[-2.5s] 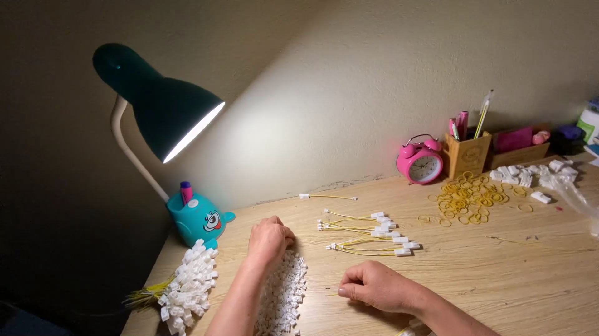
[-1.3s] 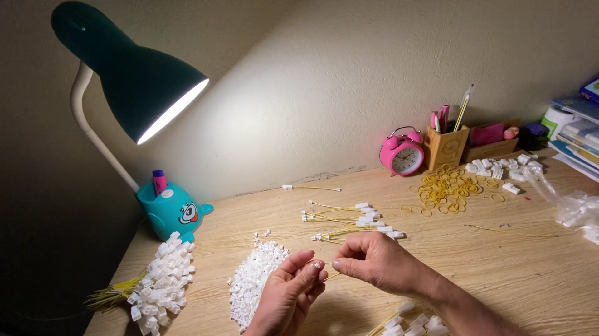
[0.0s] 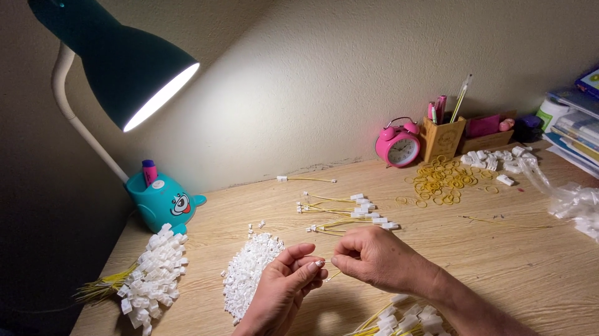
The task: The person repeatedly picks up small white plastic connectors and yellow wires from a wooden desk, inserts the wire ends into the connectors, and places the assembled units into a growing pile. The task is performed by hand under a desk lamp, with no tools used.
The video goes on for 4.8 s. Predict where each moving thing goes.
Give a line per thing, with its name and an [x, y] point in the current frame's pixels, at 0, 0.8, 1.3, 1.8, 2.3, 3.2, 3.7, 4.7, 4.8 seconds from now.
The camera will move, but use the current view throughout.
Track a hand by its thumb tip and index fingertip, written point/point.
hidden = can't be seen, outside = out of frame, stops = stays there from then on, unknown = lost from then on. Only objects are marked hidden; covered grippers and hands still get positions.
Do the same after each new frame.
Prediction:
yellow and white wire pair with white plug: [339, 268] [338, 271] [339, 273] [339, 269] [342, 262] stops

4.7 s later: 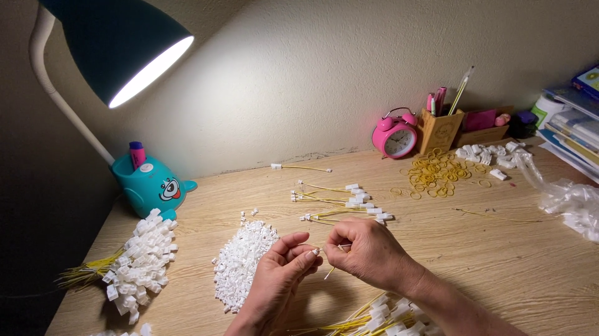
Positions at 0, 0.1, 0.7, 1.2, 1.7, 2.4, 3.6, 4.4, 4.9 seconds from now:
yellow and white wire pair with white plug: [340, 249] [340, 249] [337, 254] [323, 245] [326, 243] [327, 242] [331, 245] [333, 240] [340, 231]
small white plastic connector: [316, 251] [316, 251] [315, 252] [307, 245] [311, 247] [312, 248] [314, 250] [309, 246] [308, 240]
left hand: [313, 255]/[307, 238] [313, 256]/[307, 238] [311, 255]/[306, 236] [303, 247]/[296, 234] [305, 250]/[300, 236] [307, 252]/[302, 236] [309, 254]/[303, 239] [304, 248]/[299, 235] [350, 287]/[350, 280]
right hand: [331, 249]/[335, 255] [330, 251]/[335, 258] [326, 250]/[330, 259] [320, 249]/[321, 251] [321, 248]/[326, 254] [326, 245]/[333, 250] [326, 247]/[335, 256] [319, 246]/[322, 243] [339, 229]/[334, 227]

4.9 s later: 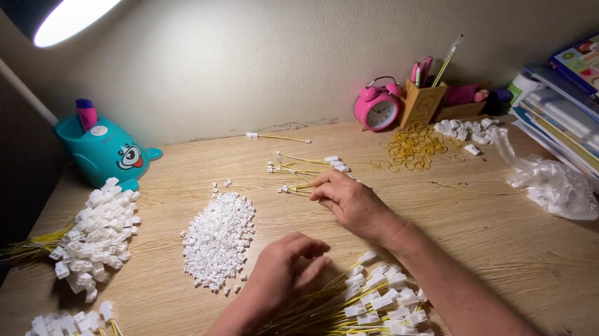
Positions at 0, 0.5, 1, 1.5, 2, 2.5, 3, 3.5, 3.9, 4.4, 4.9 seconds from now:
yellow and white wire pair with white plug: [320, 202] [295, 222] stops
yellow and white wire pair with white plug: hidden [347, 264] [359, 240] [326, 222] [318, 220] [300, 234] [303, 223] [299, 233] stops
left hand: [327, 259]/[327, 252] [335, 280]/[335, 277] [320, 288]/[328, 276] [305, 236]/[309, 244] [283, 227]/[283, 234] [293, 234]/[292, 239] [282, 225]/[275, 219] [254, 238]/[251, 227] [251, 232]/[249, 228] [273, 226]/[271, 223] [278, 227]/[283, 218]
right hand: [317, 201]/[312, 199] [357, 269]/[343, 259] [391, 217]/[388, 210] [352, 222]/[349, 215] [361, 229]/[356, 206] [295, 234]/[296, 241] [303, 219]/[303, 224] [299, 229]/[301, 232] stops

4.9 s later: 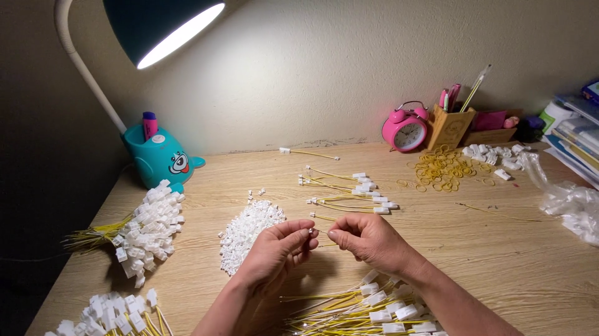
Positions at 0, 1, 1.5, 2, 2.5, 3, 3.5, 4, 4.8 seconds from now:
yellow and white wire pair with white plug: [332, 240] [334, 242] [335, 244] [336, 246] [340, 243] [337, 233] [336, 235] [344, 237] [343, 237]
small white plastic connector: [311, 231] [314, 235] [318, 239] [318, 240] [320, 244] [318, 237] stops
left hand: [309, 232]/[313, 225] [312, 237]/[314, 229] [314, 238]/[319, 235] [315, 238]/[317, 232] [319, 243]/[321, 240] [314, 237]/[319, 233] stops
right hand: [330, 235]/[329, 241] [330, 235]/[333, 245] [333, 237]/[338, 247] [334, 241]/[337, 249] [333, 243]/[338, 252] [330, 234]/[327, 237] [330, 240]/[335, 243] stops

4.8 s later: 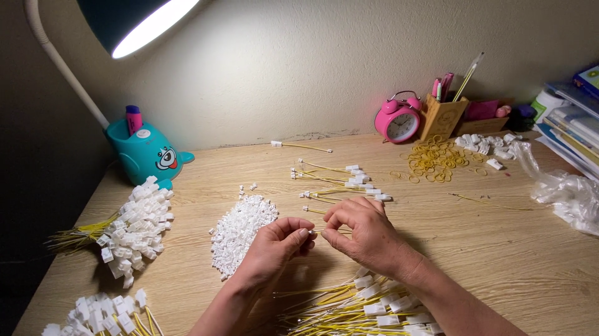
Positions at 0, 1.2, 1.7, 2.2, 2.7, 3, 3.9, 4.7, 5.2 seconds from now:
yellow and white wire pair with white plug: [337, 231] [337, 231] [339, 232] [357, 217] [347, 223] stops
small white plastic connector: [311, 231] [310, 229] [314, 233] [324, 212] [319, 220] stops
yellow and white wire pair with white plug: hidden hidden hidden hidden [348, 281] [357, 259] [353, 221] [327, 240] [328, 240]
left hand: [308, 231]/[312, 229] [306, 229]/[309, 222] [310, 233]/[313, 227] [294, 221]/[296, 210] [333, 271]/[337, 266] [338, 287]/[333, 283] [313, 232]/[318, 232] [321, 244]/[315, 248] [271, 230]/[275, 228]
right hand: [325, 232]/[334, 236] [320, 232]/[328, 233] [321, 231]/[330, 234] [336, 219]/[338, 218] [372, 279]/[357, 270] [380, 246]/[378, 241] [394, 219]/[392, 216] [324, 241]/[329, 248] [330, 243]/[332, 249]

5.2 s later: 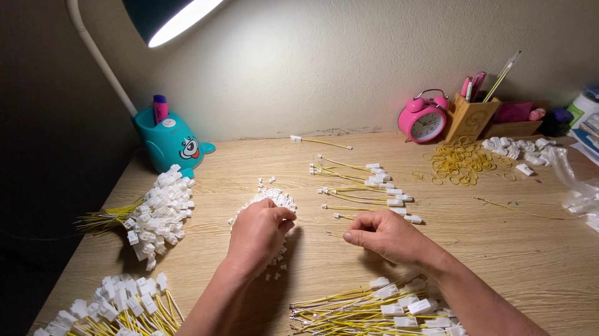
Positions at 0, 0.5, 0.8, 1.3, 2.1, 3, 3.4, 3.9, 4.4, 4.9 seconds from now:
yellow and white wire pair with white plug: [346, 236] [347, 234] [347, 235] [349, 233] [352, 228] [352, 234] [353, 237] [354, 238] [353, 236] [353, 226]
small white plastic connector: hidden hidden hidden hidden [321, 220] [329, 227] [332, 231] [334, 230] [336, 231] [332, 225]
left hand: [289, 223]/[292, 221] [287, 269]/[281, 259] [302, 244]/[299, 247] [331, 234]/[333, 235] [320, 222]/[327, 215] [326, 229]/[328, 216] [330, 231]/[329, 216] [332, 232]/[331, 216] [333, 231]/[333, 216] [329, 224]/[330, 213]
right hand: [348, 239]/[350, 245] [348, 236]/[349, 241] [347, 236]/[354, 244] [347, 233]/[355, 241] [351, 222]/[352, 228] [351, 228]/[354, 235] [356, 231]/[357, 237] [352, 229]/[353, 236] [351, 231]/[353, 238] [347, 219]/[345, 223]

